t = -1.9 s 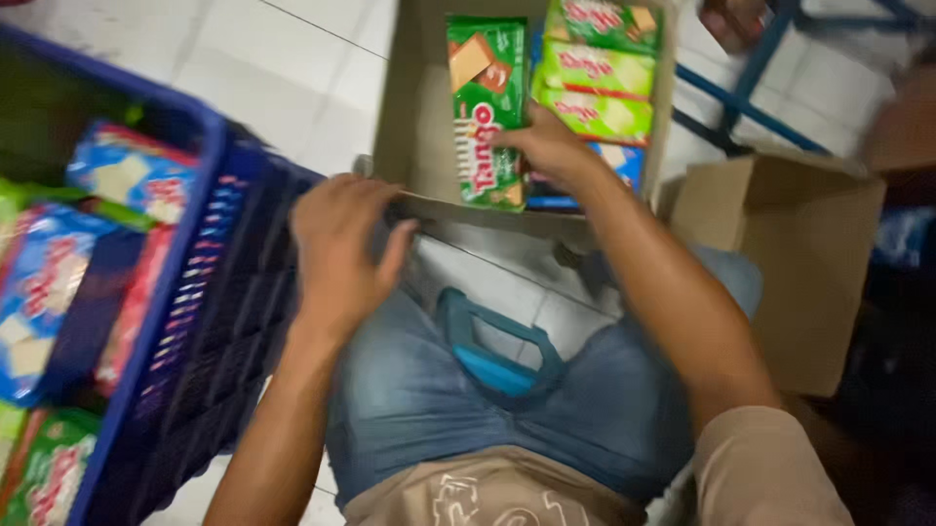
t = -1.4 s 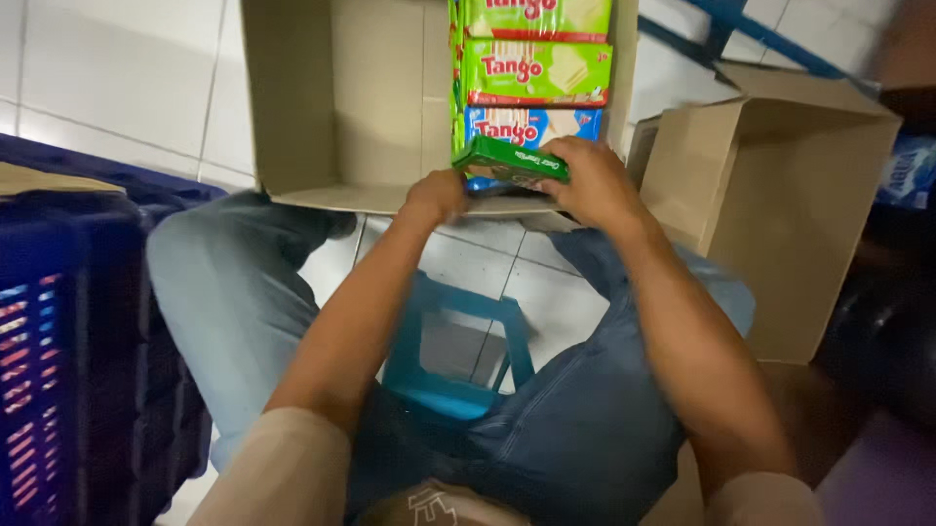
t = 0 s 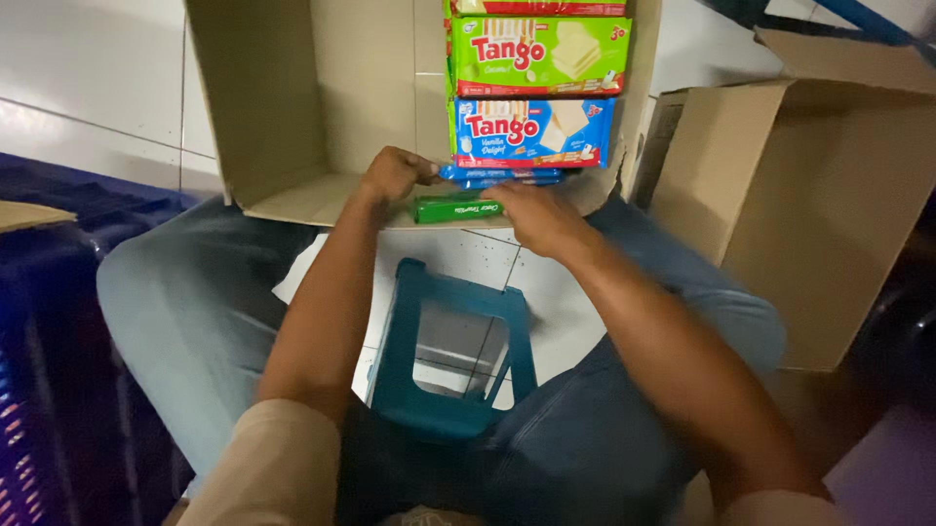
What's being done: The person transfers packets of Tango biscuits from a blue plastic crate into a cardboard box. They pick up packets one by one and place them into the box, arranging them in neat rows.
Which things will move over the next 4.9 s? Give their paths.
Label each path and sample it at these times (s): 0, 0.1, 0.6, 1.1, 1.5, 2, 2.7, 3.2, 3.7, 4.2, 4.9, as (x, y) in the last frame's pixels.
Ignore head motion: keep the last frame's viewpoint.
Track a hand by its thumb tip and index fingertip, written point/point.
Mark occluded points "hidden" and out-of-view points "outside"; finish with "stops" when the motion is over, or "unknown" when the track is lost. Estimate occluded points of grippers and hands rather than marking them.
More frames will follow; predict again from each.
dark green Tango packet: (468, 209) (472, 205) (502, 188) (511, 179) (511, 179) (511, 179) (511, 179) (511, 179) (511, 179) (511, 179) hidden
open cardboard box: (421, 88) (421, 88) (421, 88) (426, 85) (418, 82) (416, 83) (415, 70) (412, 67) (414, 54) (428, 48) (428, 48)
left hand: (437, 178)/(442, 177) (437, 181)/(441, 179) (453, 199)/(465, 185) (461, 187)/(462, 174) (454, 191)/(454, 170) (442, 198)/(435, 190) (444, 229)/(439, 225) (438, 204)/(436, 204) (418, 246)/(412, 213) (202, 506)/(191, 477) outside
right hand: (511, 220)/(486, 207) (516, 219)/(491, 206) (556, 219)/(561, 224) (624, 140)/(611, 138) (628, 158)/(637, 121) (624, 168)/(638, 129) (629, 168)/(640, 132) (629, 165)/(641, 134) (643, 166)/(661, 134) (519, 204)/(477, 187) outside

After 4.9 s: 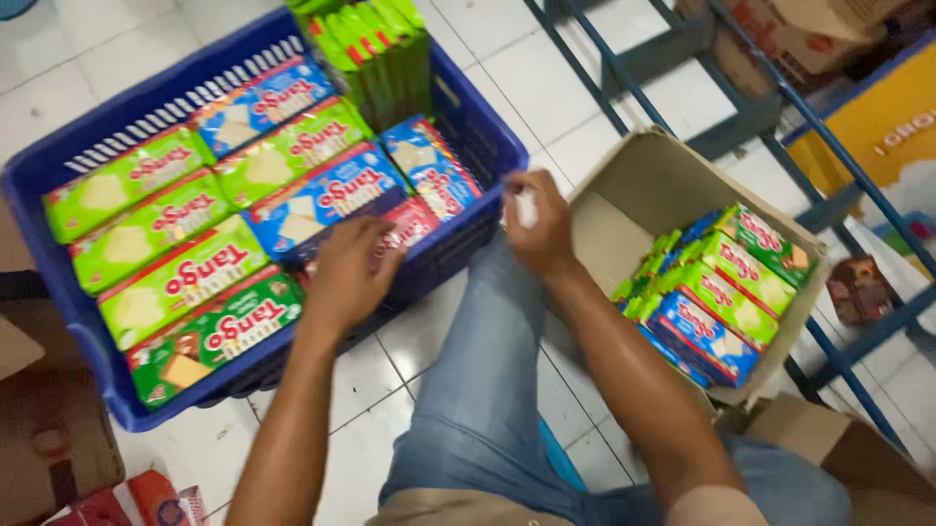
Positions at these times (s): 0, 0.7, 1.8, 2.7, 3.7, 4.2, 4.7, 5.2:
lime green Tango packet: hidden hidden (337, 38) (756, 285) (676, 366) (689, 359) (707, 359) (696, 361)
left hand: (404, 256)/(397, 236) (401, 252)/(394, 238) (409, 259)/(392, 247) (740, 271)/(731, 251) (644, 360)/(647, 349) (662, 355)/(670, 333) (655, 327)/(667, 314) (665, 261)/(685, 244)
right hand: (510, 198)/(506, 186) (422, 187)/(449, 170) outside (776, 244)/(789, 238) (711, 391)/(703, 377) (718, 386)/(719, 379) (735, 391)/(734, 374) (725, 347)/(731, 327)

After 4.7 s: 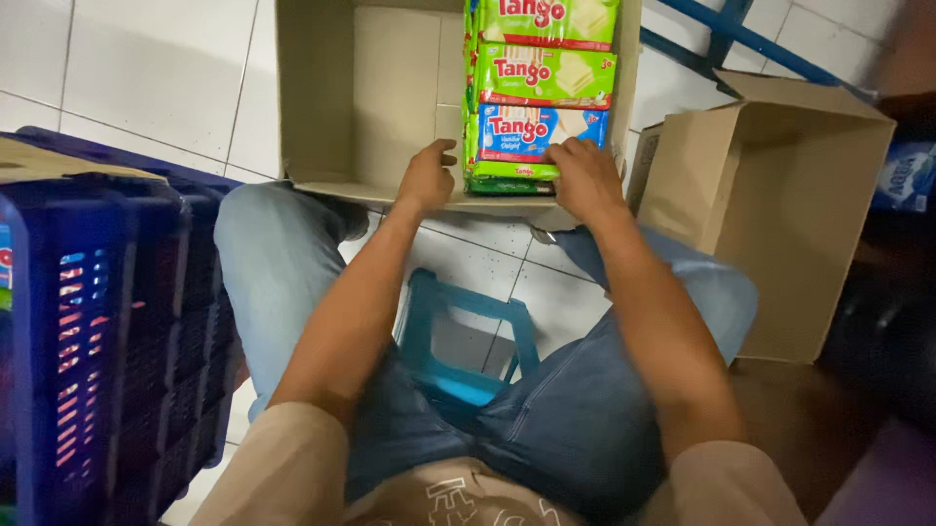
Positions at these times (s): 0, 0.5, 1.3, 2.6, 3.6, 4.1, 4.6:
lime green Tango packet: (519, 171) (521, 196) stops
lime green Tango packet: hidden hidden hidden outside outside (153, 21) (498, 154)
left hand: (445, 178)/(452, 148) (234, 208)/(218, 172) outside outside outside (13, 435)/outside (459, 201)/(447, 172)
right hand: (561, 188)/(550, 170) (511, 160)/(500, 132) outside outside outside outside (501, 197)/(526, 123)

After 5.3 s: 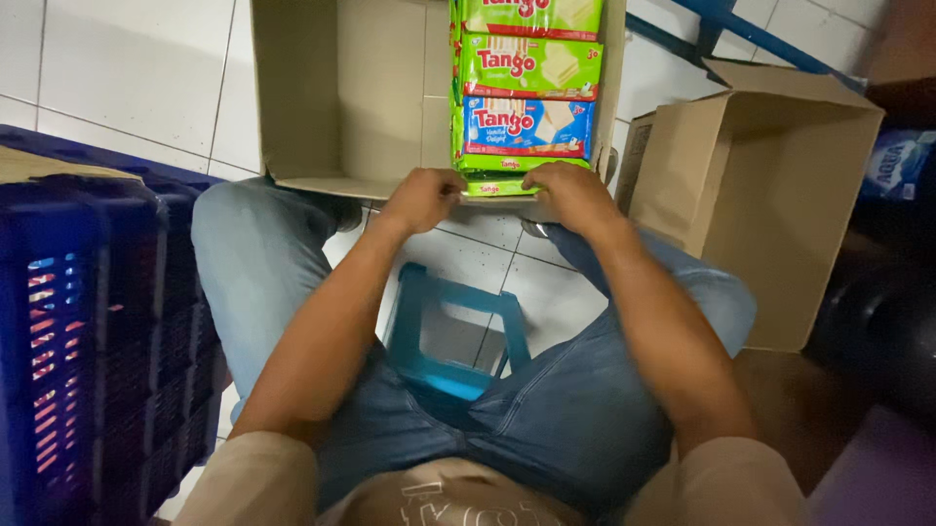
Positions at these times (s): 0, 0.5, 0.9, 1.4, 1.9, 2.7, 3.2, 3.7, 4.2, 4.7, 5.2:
lime green Tango packet: (497, 188) (505, 177) (512, 179) (507, 183) (522, 187) (561, 240) stops
open cardboard box: (439, 80) (439, 80) (439, 80) (439, 80) (445, 70) (435, 73) (441, 77) (474, 94) (470, 96) (461, 116) (446, 125)
left hand: (456, 203)/(465, 197) (463, 198)/(459, 164) (460, 209)/(461, 167) (458, 203)/(469, 169) (472, 206)/(490, 177) (425, 222)/(428, 227) (427, 211)/(431, 217) (434, 224)/(439, 233) (423, 241)/(432, 244) (415, 254)/(425, 223) (376, 268)/(382, 236)
right hand: (541, 204)/(530, 194) (555, 189)/(546, 177) (569, 192)/(562, 178) (555, 207)/(544, 170) (574, 205)/(574, 201) (589, 216)/(589, 212) (598, 232)/(601, 233) (605, 262)/(604, 269) (599, 236)/(596, 236) (520, 270)/(527, 245) (475, 263)/(488, 231)

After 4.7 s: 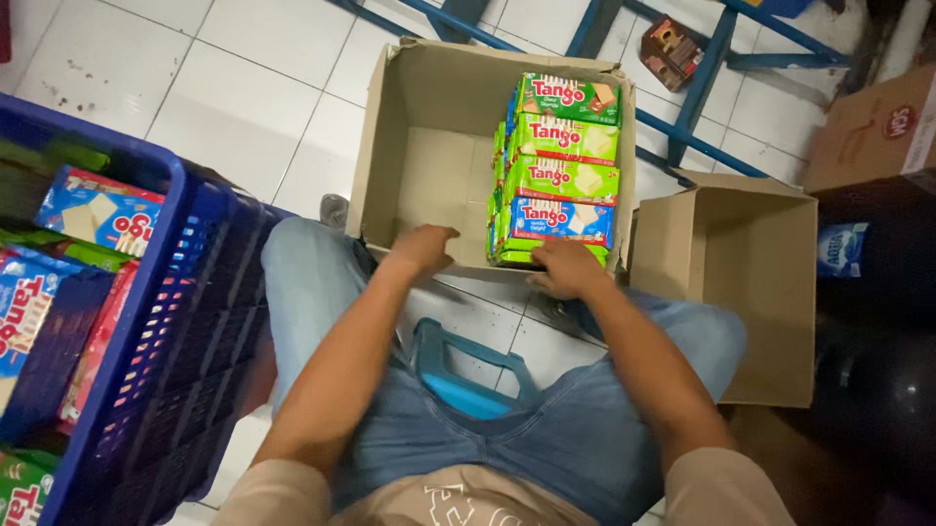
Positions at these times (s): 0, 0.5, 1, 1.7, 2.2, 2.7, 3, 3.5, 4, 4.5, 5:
stack of blue Tango packets: (32, 333) (32, 333) (32, 333) (32, 333) (32, 333) (32, 333) (32, 333) (38, 325) (140, 244) (433, 104) (452, 142)
left hand: (448, 265)/(457, 244) (415, 272)/(421, 250) (432, 273)/(435, 254) (494, 286)/(484, 272) unknown
right hand: (533, 288)/(538, 270) (493, 285)/(504, 263) (491, 288)/(507, 260) (491, 291)/(484, 260) (500, 270)/(492, 241) (460, 230)/(457, 209) (144, 249)/(120, 225) (6, 310)/(46, 243) (211, 197)/(255, 147) (471, 122)/(453, 144) (456, 143)/(454, 161)

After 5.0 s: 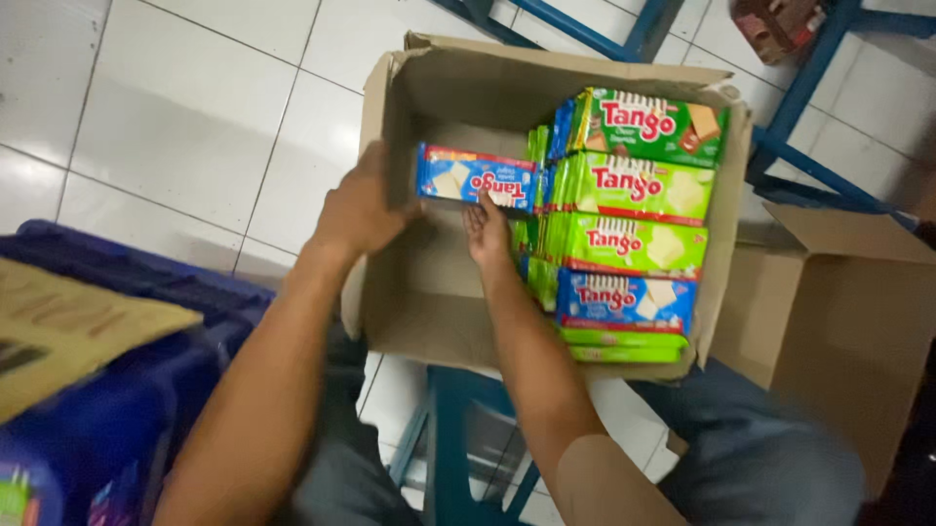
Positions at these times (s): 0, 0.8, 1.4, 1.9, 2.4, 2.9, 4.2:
stack of blue Tango packets: (477, 178) (482, 143) (482, 143) (480, 153) (484, 140) stops
left hand: (421, 205)/(382, 147) (451, 233)/(448, 185) (453, 179)/(446, 172) (473, 167)/(460, 157) (428, 254)/(413, 260) outside outside
right hand: (483, 188)/(479, 199) (486, 174)/(482, 173) (441, 293)/(439, 298) (436, 325)/(444, 313) (407, 282)/(408, 271) outside outside

